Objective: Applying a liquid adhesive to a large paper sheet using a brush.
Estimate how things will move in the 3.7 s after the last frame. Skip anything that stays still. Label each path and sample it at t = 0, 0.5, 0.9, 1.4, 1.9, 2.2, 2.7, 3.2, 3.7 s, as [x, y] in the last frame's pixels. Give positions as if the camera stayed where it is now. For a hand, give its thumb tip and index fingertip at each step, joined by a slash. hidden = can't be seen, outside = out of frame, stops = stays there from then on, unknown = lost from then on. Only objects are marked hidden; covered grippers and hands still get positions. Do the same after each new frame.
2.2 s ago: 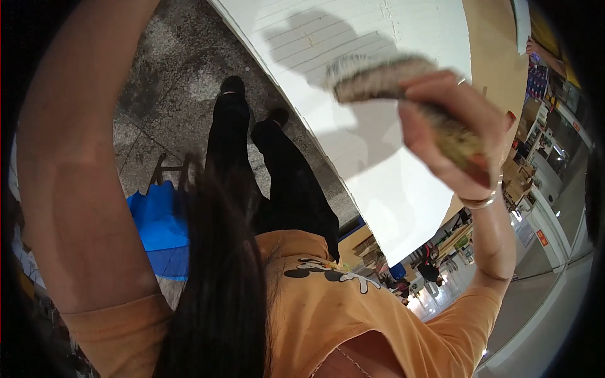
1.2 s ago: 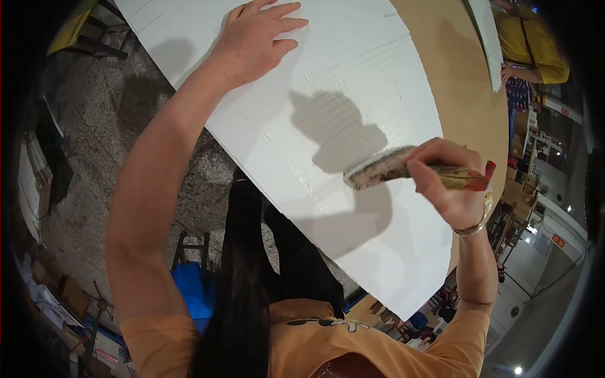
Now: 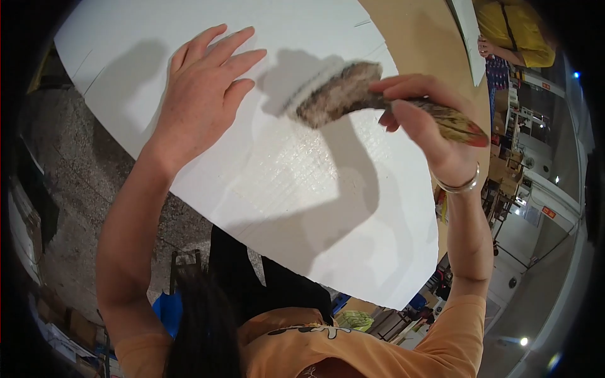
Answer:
wide glue brush with red-tipped handle: [378, 97] [411, 110] [412, 93] [401, 76] [412, 93] [411, 99] [419, 135] [424, 155] [442, 171]
left hand: [239, 77]/[259, 54] [235, 80]/[263, 62] [231, 83]/[263, 65] [233, 85]/[264, 65] [233, 84]/[263, 66] [233, 82]/[261, 66] [232, 81]/[261, 66] [235, 81]/[262, 63] [233, 80]/[260, 61]
right hand: [405, 114]/[398, 103] [432, 108]/[421, 104] [435, 92]/[423, 89] [431, 75]/[418, 72] [436, 82]/[422, 83] [434, 88]/[420, 89] [441, 127]/[430, 127] [441, 150]/[433, 149] [460, 172]/[451, 159]

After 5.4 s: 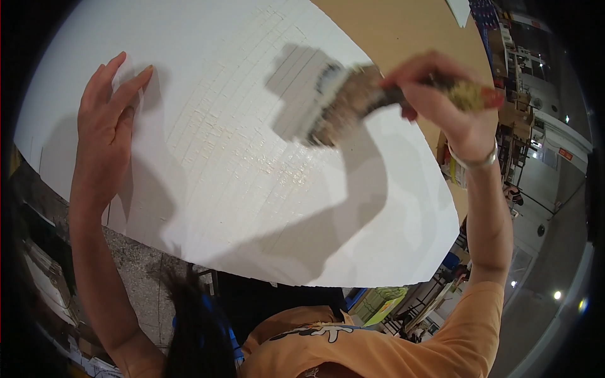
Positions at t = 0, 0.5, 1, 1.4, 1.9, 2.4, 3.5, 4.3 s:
wide glue brush with red-tipped handle: [386, 96] [393, 111] [410, 147] [404, 135] [414, 148] [427, 166] [387, 76] [364, 66]
right hand: [411, 88]/[401, 86] [414, 102]/[407, 99] [429, 137]/[424, 139] [423, 129]/[416, 128] [430, 140]/[424, 139] [439, 156]/[436, 159] [423, 65]/[408, 67] [395, 47]/[383, 50]

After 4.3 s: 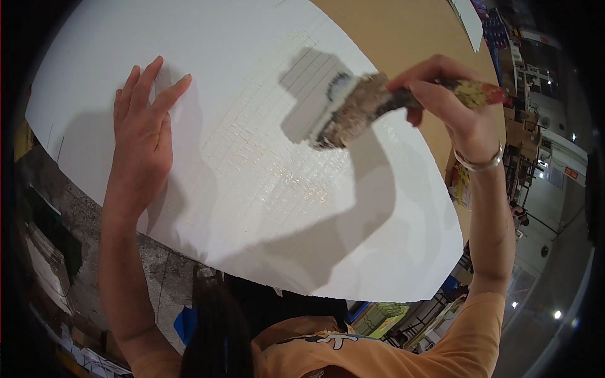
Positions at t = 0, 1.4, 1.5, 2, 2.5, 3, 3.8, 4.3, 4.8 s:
wide glue brush with red-tipped handle: [392, 99] [361, 49] [362, 44] [341, 43] [346, 40] [328, 72] [306, 66] [308, 62] [287, 107]
left hand: [154, 116]/[186, 81] [164, 122]/[191, 86] [164, 122]/[191, 86] [163, 121]/[191, 85] [167, 122]/[192, 82] [170, 118]/[195, 82] [168, 117]/[194, 80] [168, 112]/[194, 80] [177, 104]/[194, 77]
right hand: [421, 84]/[410, 85] [392, 24]/[381, 34] [390, 18]/[379, 29] [370, 18]/[364, 27] [368, 24]/[364, 30] [344, 58]/[344, 53] [344, 48]/[338, 44] [356, 48]/[347, 46] [320, 112]/[327, 95]

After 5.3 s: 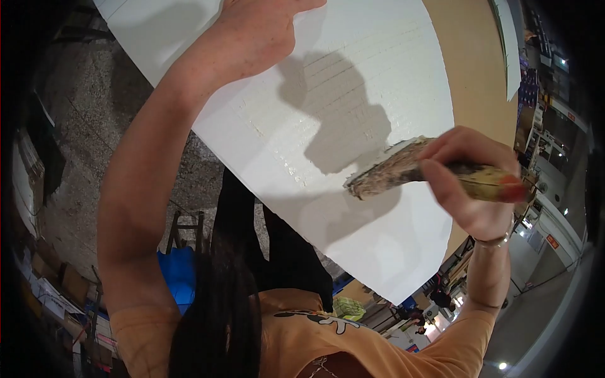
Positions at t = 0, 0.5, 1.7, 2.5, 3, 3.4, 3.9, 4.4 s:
wide glue brush with red-tipped handle: [423, 168] [404, 111] [462, 216] [455, 171] [446, 219] [442, 127] [423, 177] [385, 218]
left hand: [295, 8]/outside [289, 5]/outside [214, 122]/[184, 113] [230, 129]/[216, 108] [225, 127]/[220, 107] [231, 125]/[225, 105] [235, 129]/[228, 107] [235, 129]/[236, 111]
right hand: [431, 162]/[437, 155] [407, 128]/[416, 117] [477, 232]/[477, 214] [461, 178]/[457, 172] [459, 224]/[455, 219] [466, 130]/[450, 109] [456, 199]/[445, 161] [374, 219]/[382, 193]

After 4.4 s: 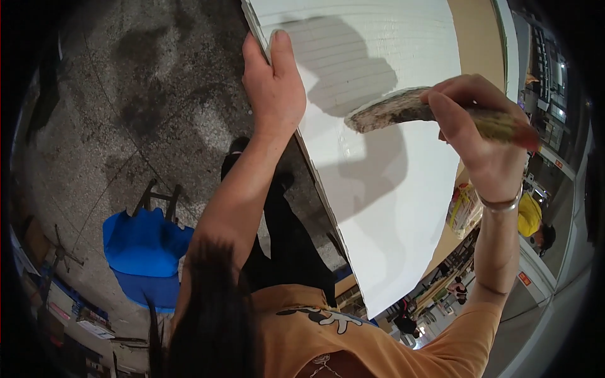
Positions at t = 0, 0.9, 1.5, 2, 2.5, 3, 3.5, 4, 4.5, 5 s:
wide glue brush with red-tipped handle: [435, 108] [434, 150] [405, 202] [432, 225] [472, 248] [440, 248] [453, 239] [464, 196] [457, 187] [470, 190]
left hand: [281, 34]/[279, 31] [269, 20]/[264, 21] [265, 17]/[257, 19] [245, 20]/[236, 16] [275, 7]/[262, 14] [170, 69]/[170, 71] [192, 149]/[183, 148] [206, 181]/[198, 181] [203, 180]/[197, 180] [210, 180]/[204, 179]
right hand: [429, 98]/[429, 89] [432, 166]/[435, 153] [401, 207]/[409, 198] [443, 226]/[438, 224] [485, 266]/[475, 249] [457, 265]/[452, 255] [457, 256]/[458, 248] [479, 198]/[469, 197] [471, 187]/[462, 190] [481, 195]/[471, 193]

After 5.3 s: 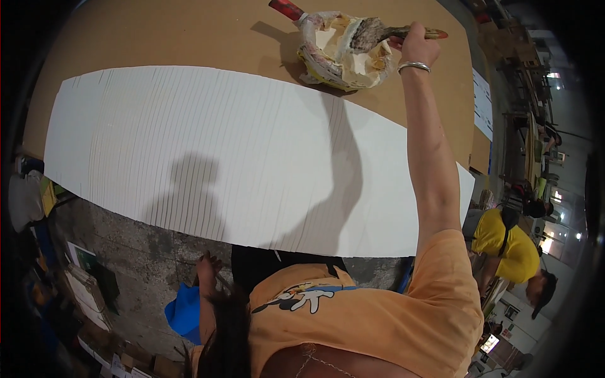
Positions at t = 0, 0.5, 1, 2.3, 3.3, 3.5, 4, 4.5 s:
wide glue brush with red-tipped handle: [389, 33] [406, 46] [399, 46] [150, 154] [141, 145] [124, 155] [135, 168] [176, 184]
left hand: [205, 250]/[208, 252] [210, 250]/[211, 251] [212, 253]/[213, 252] [161, 217]/[169, 197] [140, 219]/[154, 204] [140, 208]/[155, 198] stops
right hand: [414, 23]/[405, 29] [438, 41]/[425, 45] [435, 46]/[423, 48] [150, 154]/[159, 142] [132, 146]/[141, 129] [127, 156]/[134, 144] [132, 174]/[140, 157] [159, 181]/[175, 167]

